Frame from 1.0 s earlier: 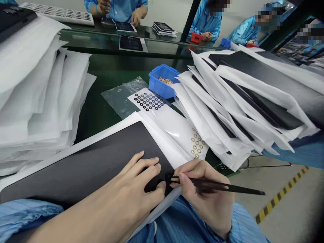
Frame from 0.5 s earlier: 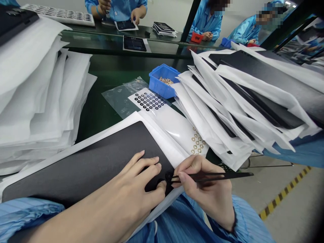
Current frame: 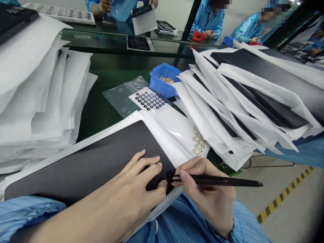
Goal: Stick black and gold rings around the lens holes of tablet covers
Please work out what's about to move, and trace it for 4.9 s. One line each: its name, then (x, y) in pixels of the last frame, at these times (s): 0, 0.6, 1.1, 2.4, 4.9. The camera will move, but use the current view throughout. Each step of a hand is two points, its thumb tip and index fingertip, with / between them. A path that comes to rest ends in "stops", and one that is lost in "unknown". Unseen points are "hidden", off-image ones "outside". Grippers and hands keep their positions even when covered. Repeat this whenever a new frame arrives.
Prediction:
black tweezers: (215, 180) (215, 178) (217, 127) (158, 129) hidden
black tablet cover on white foam sheet: (95, 172) (95, 172) (95, 172) (88, 208) outside
stack of tablet covers and white foam sheets: (36, 98) (36, 98) (36, 98) (36, 98) (23, 113)
left hand: (150, 192)/(165, 189) (150, 193)/(167, 190) (151, 196)/(161, 197) (123, 123)/(119, 127) unknown
right hand: (179, 171)/(186, 182) (179, 177)/(185, 183) (189, 122)/(192, 131) (149, 134)/(164, 141) unknown

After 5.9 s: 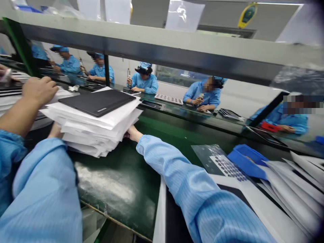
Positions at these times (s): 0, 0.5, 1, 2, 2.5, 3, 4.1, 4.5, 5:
black tweezers: hidden (257, 174) outside outside outside outside outside outside outside
black tablet cover on white foam sheet: (150, 107) (141, 101) hidden hidden hidden hidden hidden hidden hidden
stack of tablet covers and white foam sheets: (144, 132) (135, 125) (135, 125) hidden hidden hidden hidden hidden hidden
black tablet cover on white foam sheet: (202, 216) (202, 216) (209, 223) (196, 212) (191, 210) (200, 218) (204, 214) stops
white sheet of gold rings: (298, 240) (298, 240) (298, 240) (298, 240) (298, 240) (295, 231) (297, 235) (298, 236) (293, 229)

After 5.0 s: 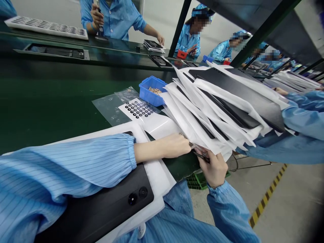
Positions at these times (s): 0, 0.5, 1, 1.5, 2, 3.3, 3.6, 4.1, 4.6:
black tweezers: (201, 155) (205, 157) (208, 161) (198, 156) (179, 174) (175, 171) (176, 174) (183, 181) (176, 185)
white sheet of gold rings: (173, 134) (168, 140) (168, 146) stops
small gold ring sticker: hidden hidden (177, 165) (177, 165) (152, 198) (142, 190) (142, 189) (141, 193) (139, 197)
left hand: (186, 149)/(180, 152) (171, 158)/(170, 159) (167, 161)/(170, 161) (167, 161)/(173, 167) unknown
right hand: (198, 150)/(199, 148) (202, 149)/(202, 150) (195, 155)/(193, 159) (187, 153)/(189, 158) (172, 169)/(172, 180) (160, 168)/(162, 178) (159, 173)/(159, 180) (167, 178)/(164, 181) (161, 186)/(160, 188)

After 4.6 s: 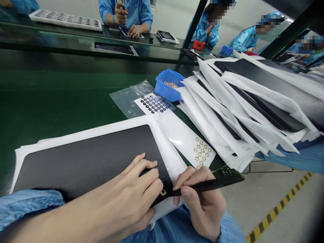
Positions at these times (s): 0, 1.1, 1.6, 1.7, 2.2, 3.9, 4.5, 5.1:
black tweezers: (207, 186) (155, 99) (154, 109) (158, 106) (159, 104) (175, 154) (175, 171) (197, 161)
small black ring sticker: hidden hidden hidden hidden hidden (165, 173) (165, 187) (165, 190)
left hand: (158, 206)/(158, 195) (142, 113)/(148, 111) (144, 118)/(149, 117) (140, 114)/(140, 113) (142, 111)/(137, 115) (109, 90)/(103, 101) (145, 183)/(148, 192) (141, 185)/(165, 190)
right hand: (187, 184)/(188, 187) (151, 107)/(156, 107) (156, 110)/(154, 110) (155, 109)/(155, 111) (158, 107)/(159, 109) (166, 169)/(170, 174) (168, 184)/(174, 189) (181, 167)/(179, 185)

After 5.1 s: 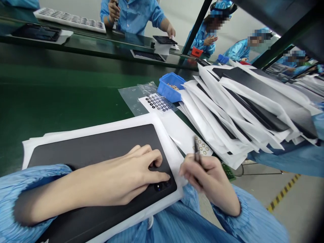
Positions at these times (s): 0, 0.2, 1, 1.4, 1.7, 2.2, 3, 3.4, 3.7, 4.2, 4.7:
black tweezers: (197, 155) (205, 166) (205, 175) (201, 171) (204, 172) (200, 169) (199, 168) (199, 167) (199, 167) (200, 165) (199, 162)
left hand: (145, 178)/(168, 182) (144, 175)/(167, 184) (143, 177)/(162, 188) (142, 178)/(160, 188) (142, 176)/(159, 188) (142, 178)/(159, 189) (144, 177)/(161, 189) (145, 177)/(161, 189) (144, 177)/(161, 189) (145, 178)/(161, 190) (143, 175)/(159, 186)
right hand: (183, 161)/(181, 178) (196, 158)/(185, 178) (179, 170)/(182, 177) (176, 170)/(181, 179) (178, 168)/(183, 177) (174, 170)/(179, 179) (174, 170)/(179, 178) (176, 168)/(180, 175) (174, 169)/(179, 178) (178, 171)/(181, 172) (180, 171)/(182, 172)

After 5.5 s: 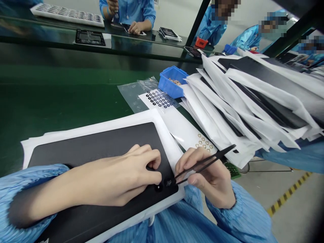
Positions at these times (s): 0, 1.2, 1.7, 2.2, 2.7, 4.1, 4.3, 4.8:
black tweezers: (206, 163) (159, 97) (172, 108) (173, 103) (214, 114) (204, 160) (203, 159) (202, 157)
black tablet cover on white foam sheet: (100, 179) (100, 179) (115, 166) (13, 112) outside stops
small black ring sticker: (169, 183) (169, 183) (109, 124) (54, 70) hidden hidden hidden hidden
small gold ring sticker: hidden hidden hidden hidden hidden (179, 178) (173, 171) (171, 168)
left hand: (142, 176)/(158, 188) (134, 124)/(132, 122) (131, 115)/(122, 124) outside (86, 87)/(83, 74) (183, 140)/(180, 144) (168, 157)/(171, 158) (153, 181)/(172, 180)
right hand: (187, 176)/(188, 171) (155, 102)/(160, 107) (158, 114)/(164, 122) (159, 104)/(166, 118) (208, 100)/(191, 123) (201, 155)/(195, 164) (196, 153)/(191, 162) (193, 151)/(190, 160)

